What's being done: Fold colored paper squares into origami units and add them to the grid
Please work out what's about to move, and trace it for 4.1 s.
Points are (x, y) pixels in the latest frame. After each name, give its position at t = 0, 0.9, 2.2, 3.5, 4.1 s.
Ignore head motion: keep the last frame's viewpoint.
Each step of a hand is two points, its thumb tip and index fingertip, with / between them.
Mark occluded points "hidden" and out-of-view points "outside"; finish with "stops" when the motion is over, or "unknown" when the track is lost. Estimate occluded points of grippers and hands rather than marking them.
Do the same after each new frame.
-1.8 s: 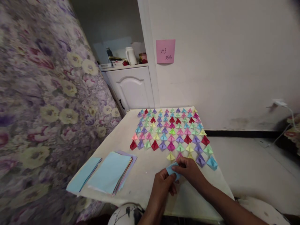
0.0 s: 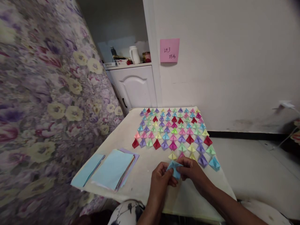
left hand: (175, 168)/(172, 171) (174, 173)/(172, 169) (178, 169)/(178, 168) (175, 172)/(176, 171) (169, 165)/(175, 170)
right hand: (177, 168)/(176, 168) (180, 172)/(177, 169) (176, 167)/(177, 164) (178, 171)/(170, 169) (178, 171)/(170, 169)

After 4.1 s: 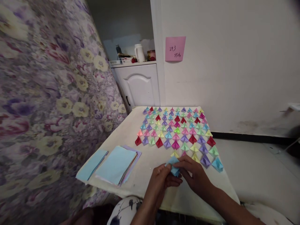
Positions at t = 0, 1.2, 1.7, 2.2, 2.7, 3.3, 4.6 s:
left hand: (172, 163)/(178, 168) (175, 164)/(176, 169) (177, 165)/(177, 168) (178, 168)/(178, 171) stops
right hand: (181, 169)/(173, 167) (179, 171)/(177, 166) (178, 171)/(177, 167) (179, 171)/(182, 171) (182, 167)/(182, 169) stops

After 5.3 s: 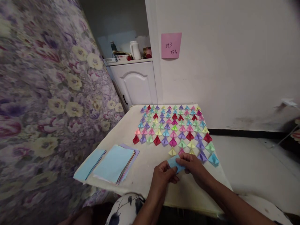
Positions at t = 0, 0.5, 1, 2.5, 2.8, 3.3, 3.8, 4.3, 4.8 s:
light blue folded paper: (176, 164) (177, 164) (176, 166) (172, 162) (171, 162) (172, 164) (171, 162) (169, 164) (168, 164)
left hand: (178, 168)/(176, 169) (177, 167)/(176, 167) (176, 168)/(173, 162) (169, 161)/(170, 162) (170, 161)/(170, 162) (169, 160)/(170, 164) (173, 164)/(174, 166) (173, 166)/(174, 167) (171, 168)/(173, 165)
right hand: (176, 159)/(179, 164) (178, 160)/(183, 165) (177, 162)/(180, 165) (174, 163)/(174, 163) (175, 161)/(176, 164) (174, 161)/(177, 165) (175, 163)/(175, 160) (176, 164)/(174, 164) (172, 168)/(170, 169)

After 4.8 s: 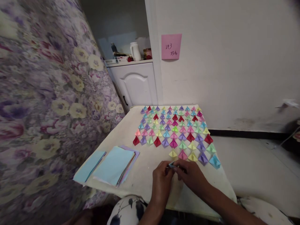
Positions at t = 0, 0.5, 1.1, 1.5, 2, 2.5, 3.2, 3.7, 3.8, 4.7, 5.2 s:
light blue folded paper: (172, 165) (174, 161) (176, 162) (176, 162) (177, 164) (179, 165) (176, 162) (175, 162) (175, 162) (176, 163) (176, 165)
left hand: (174, 169)/(176, 166) (172, 164)/(175, 161) (176, 165)/(173, 168) (178, 165)/(175, 167) (182, 167)/(182, 172) (178, 164)/(179, 170) (178, 165)/(176, 171) (177, 165)/(176, 170) (177, 165)/(176, 170) (180, 165)/(179, 171) (177, 164)/(179, 169)
right hand: (176, 169)/(173, 171) (177, 166)/(177, 169) (179, 167)/(176, 155) (178, 164)/(180, 165) (179, 162)/(184, 166) (179, 161)/(183, 166) (177, 167)/(179, 165) (177, 167)/(180, 164) (176, 168)/(180, 165) (179, 163)/(181, 164) (178, 164)/(181, 165)

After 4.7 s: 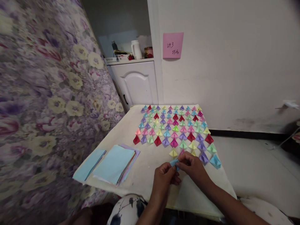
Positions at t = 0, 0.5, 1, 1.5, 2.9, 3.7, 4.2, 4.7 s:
left hand: (178, 166)/(177, 171) (175, 164)/(177, 170) (174, 163)/(178, 170) (171, 164)/(174, 169) (174, 164)/(176, 168) (177, 167)/(178, 169) stops
right hand: (177, 163)/(179, 164) (176, 164)/(179, 165) (177, 164)/(179, 166) (177, 168)/(172, 171) (175, 167)/(180, 168) (179, 161)/(181, 163) (178, 164)/(178, 165) (177, 163)/(179, 166)

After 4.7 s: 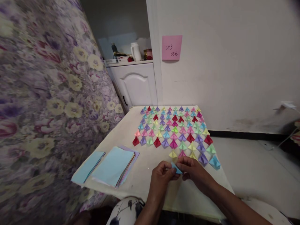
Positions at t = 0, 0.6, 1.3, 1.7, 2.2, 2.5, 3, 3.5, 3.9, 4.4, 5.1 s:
left hand: (176, 168)/(173, 171) (175, 167)/(175, 167) (174, 167)/(175, 165) (174, 166)/(175, 165) (172, 165)/(173, 166) (176, 168)/(177, 171) (177, 170)/(176, 170) (177, 169)/(175, 170) (178, 169)/(178, 167) (176, 166)/(175, 170) (169, 164)/(170, 162)
right hand: (177, 165)/(179, 168) (180, 167)/(181, 166) (178, 167)/(177, 163) (177, 168)/(174, 161) (176, 170)/(175, 166) (180, 161)/(179, 165) (178, 167)/(182, 167) (177, 164)/(179, 167) (178, 164)/(179, 170) (177, 162)/(180, 170) (177, 167)/(178, 168)

